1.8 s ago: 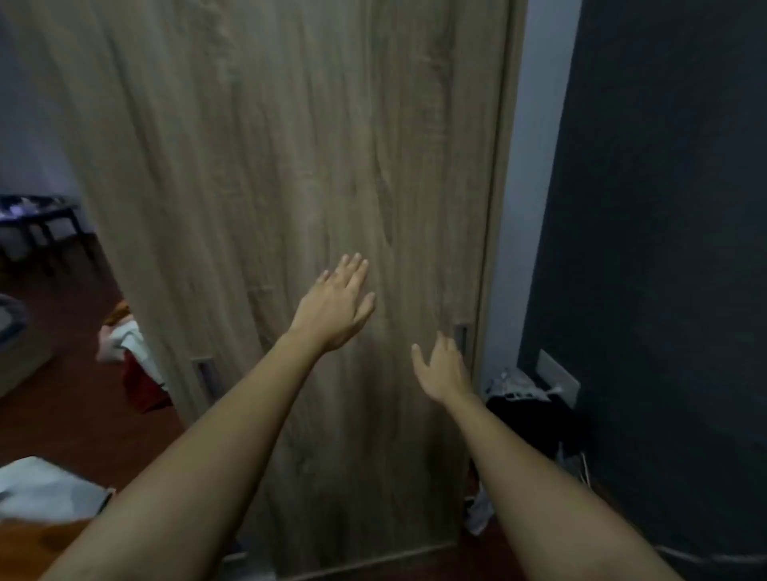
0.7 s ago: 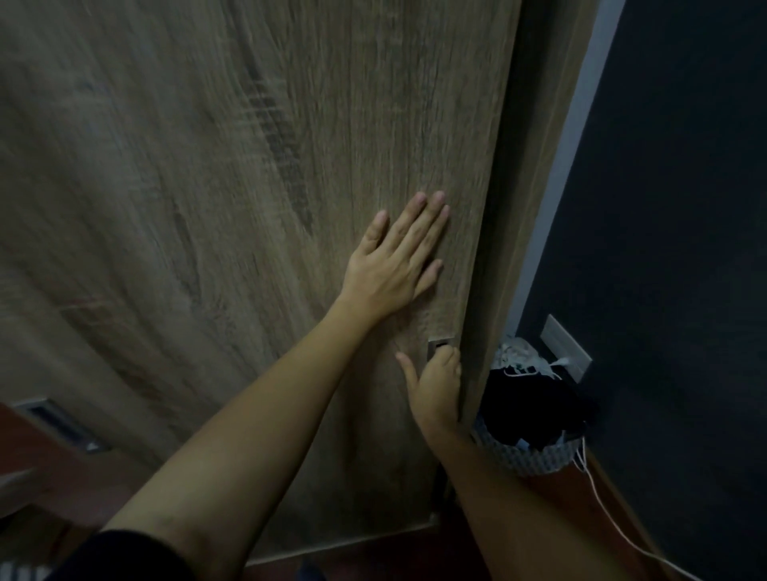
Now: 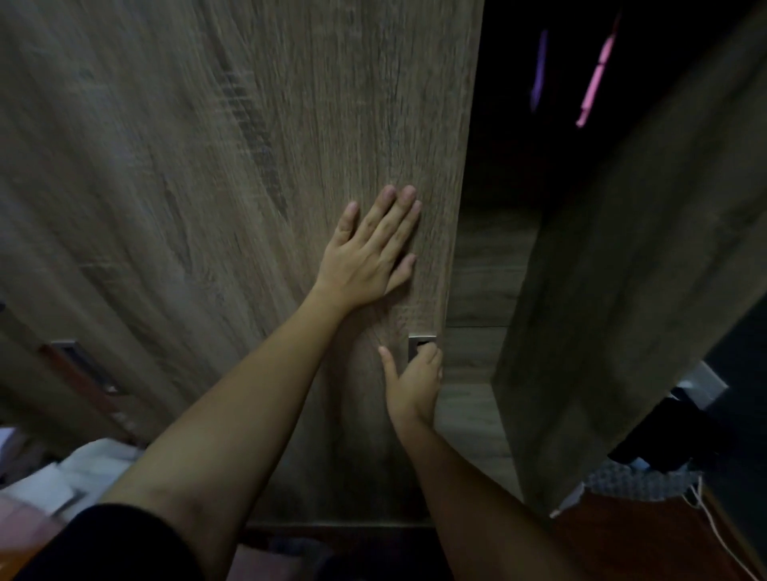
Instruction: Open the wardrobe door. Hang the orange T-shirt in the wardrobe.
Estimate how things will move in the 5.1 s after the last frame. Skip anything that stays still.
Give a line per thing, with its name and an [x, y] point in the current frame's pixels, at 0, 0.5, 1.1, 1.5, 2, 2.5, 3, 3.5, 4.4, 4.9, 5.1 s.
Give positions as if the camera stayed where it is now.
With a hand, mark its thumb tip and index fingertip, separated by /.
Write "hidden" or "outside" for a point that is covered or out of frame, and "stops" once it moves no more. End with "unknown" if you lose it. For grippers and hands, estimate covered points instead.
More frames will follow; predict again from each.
wooden sliding wardrobe door: [252, 234] [78, 254] [14, 260] outside stops
orange T-shirt: [14, 565] [14, 565] [14, 565] [14, 565] outside outside hidden outside outside outside [295, 535]
left hand: [412, 249]/[414, 198] [271, 252]/[250, 204] [228, 252]/[202, 200] [56, 424]/[18, 387] outside outside unknown
right hand: [385, 345]/[416, 349] [271, 349]/[303, 352] [248, 366]/[274, 355] [178, 403]/[181, 390] outside outside outside outside [197, 473]/[211, 450] [222, 275]/[228, 269] [283, 240]/[279, 242]

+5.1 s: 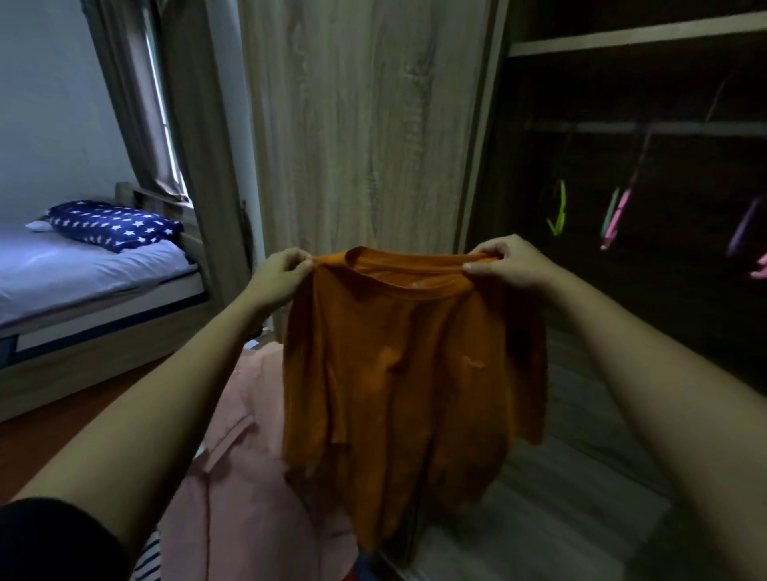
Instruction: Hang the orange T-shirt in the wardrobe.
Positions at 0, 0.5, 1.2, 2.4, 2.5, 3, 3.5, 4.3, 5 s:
orange T-shirt: [407, 383] [505, 404] [605, 407] [584, 383] [594, 385] [627, 373] [579, 426] [598, 413] [643, 449]
lime green hanger: [558, 211] [558, 211] [558, 211] [558, 211] [558, 211] [562, 191] [519, 255] [574, 296] [635, 280]
left hand: [312, 257]/[319, 264] [459, 245]/[447, 257] [523, 225]/[525, 238] [542, 239]/[549, 240] [545, 202]/[543, 197] [571, 191]/[556, 179] [489, 263]/[483, 265] [508, 307]/[512, 307] [535, 404]/[530, 387]
right hand: [465, 263]/[463, 264] [593, 267]/[589, 261] [710, 279]/[708, 281] [670, 283]/[640, 252] [658, 278]/[629, 247] [675, 282]/[645, 242] [638, 328]/[615, 291] [585, 286]/[585, 268] [668, 257]/[680, 255]

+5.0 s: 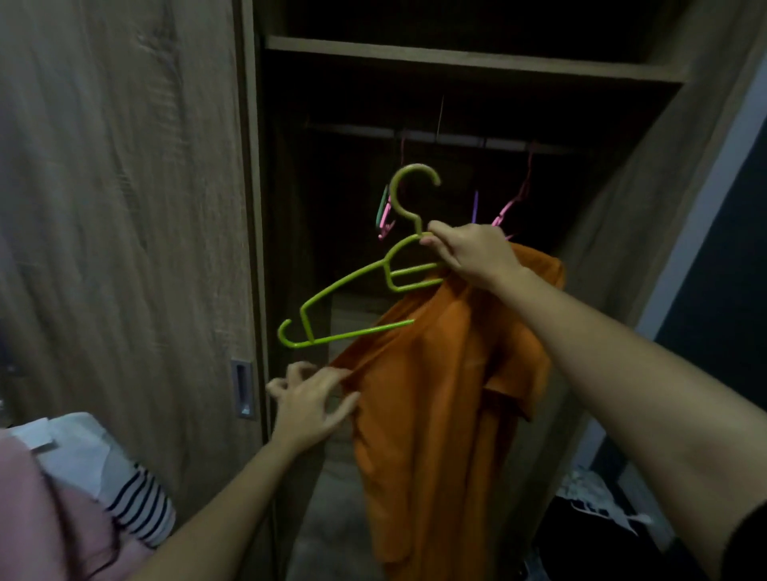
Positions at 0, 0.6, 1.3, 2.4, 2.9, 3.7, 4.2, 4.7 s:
orange T-shirt: [437, 407] [421, 443] [394, 457] [400, 406] [385, 426] [361, 419] [351, 403] [340, 422]
lime green hanger: [410, 266] [431, 317] [399, 308] [426, 278] [396, 277] [341, 261] [325, 258] [338, 262]
left hand: [355, 395]/[350, 380] [349, 335]/[351, 326] [329, 314]/[326, 322] [273, 353]/[272, 334] [310, 297]/[316, 296] [257, 280]/[261, 275] [242, 283]/[247, 287] [251, 283]/[255, 279]
right hand: [428, 243]/[436, 241] [442, 301]/[450, 302] [479, 321]/[480, 324] [493, 294]/[489, 305] [484, 304]/[491, 294] [506, 335]/[500, 338] [506, 309]/[505, 310] [510, 282]/[500, 285]

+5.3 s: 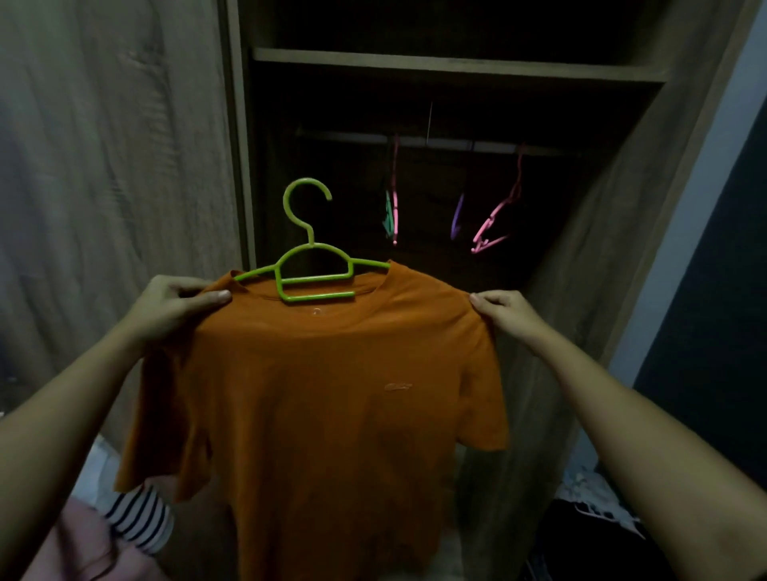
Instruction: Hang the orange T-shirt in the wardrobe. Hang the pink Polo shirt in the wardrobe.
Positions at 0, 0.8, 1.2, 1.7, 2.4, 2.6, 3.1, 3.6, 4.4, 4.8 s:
orange T-shirt: [330, 425] [298, 428] [326, 404] [342, 332] [333, 320] stops
lime green hanger: [314, 267] [325, 248] [317, 211] [326, 173] [326, 176] [317, 170] hidden hidden hidden hidden
pink polo shirt: [84, 549] [84, 549] [84, 549] [84, 549] [84, 549] [84, 549] [84, 549] [84, 549] outside outside
left hand: [227, 294]/[230, 289] [288, 275]/[279, 275] [319, 286]/[300, 240] [343, 235]/[328, 199] [343, 226]/[320, 196] [325, 238]/[302, 206] [143, 383]/[148, 376] outside outside outside
right hand: [469, 295]/[463, 300] [307, 250]/[301, 267] [317, 226]/[324, 225] [330, 186]/[329, 184] [324, 176]/[330, 186] [324, 157]/[324, 162] [200, 297]/[206, 306] outside/[10, 412] outside outside

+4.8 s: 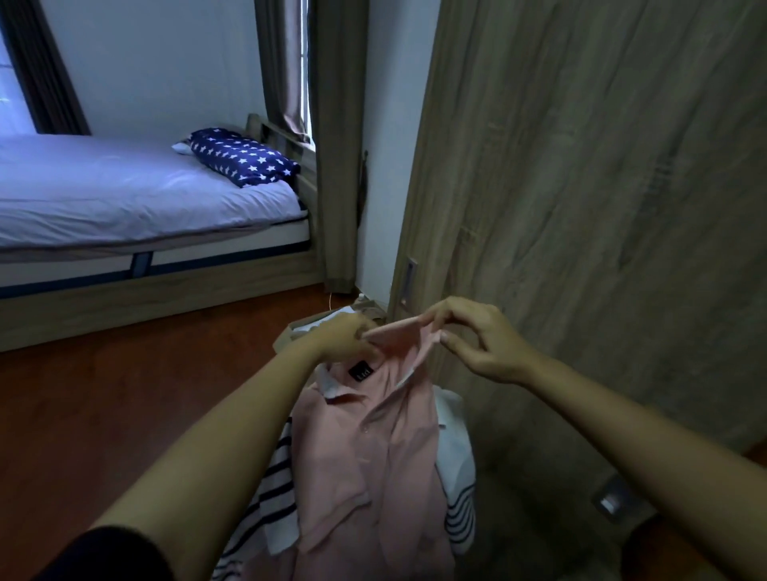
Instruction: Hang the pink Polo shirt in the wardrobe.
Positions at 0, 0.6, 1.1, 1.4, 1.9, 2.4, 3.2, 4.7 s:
pink polo shirt: [372, 455] [358, 492] [373, 547] outside hidden hidden outside outside
left hand: [376, 354]/[378, 340] [385, 316]/[381, 311] [322, 349]/[330, 339] [335, 319]/[357, 313] [368, 306]/[438, 271] [608, 313]/[664, 308] outside outside
right hand: [441, 330]/[437, 331] [407, 321]/[401, 307] [471, 342]/[459, 332] [497, 362]/[479, 346] [732, 478]/[732, 400] outside unknown

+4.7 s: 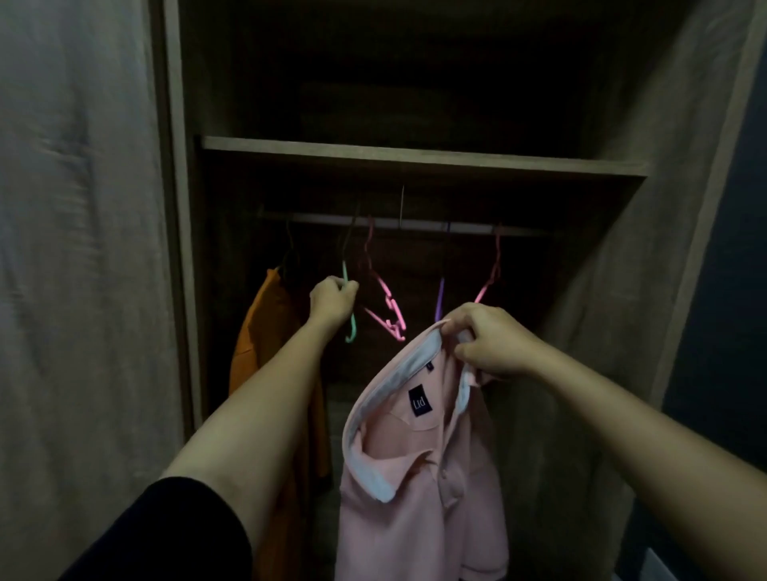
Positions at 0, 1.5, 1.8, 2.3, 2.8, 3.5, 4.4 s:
pink polo shirt: [419, 479] outside [421, 568] outside outside [340, 564] outside
mint green hanger: [348, 294] [304, 441] [318, 380] [432, 390] [405, 413] [360, 368] [365, 389]
left hand: [351, 286]/[348, 291] [259, 475]/[259, 483] [302, 499]/[293, 469] [260, 466]/[267, 461] [249, 400]/[266, 395] [268, 382]/[246, 378] [276, 401]/[274, 397]
right hand: [457, 346]/[439, 331] [361, 399]/[361, 366] [370, 342]/[385, 328] [469, 381]/[465, 364] [441, 391]/[449, 383] [462, 369]/[463, 319] [453, 391]/[458, 394]

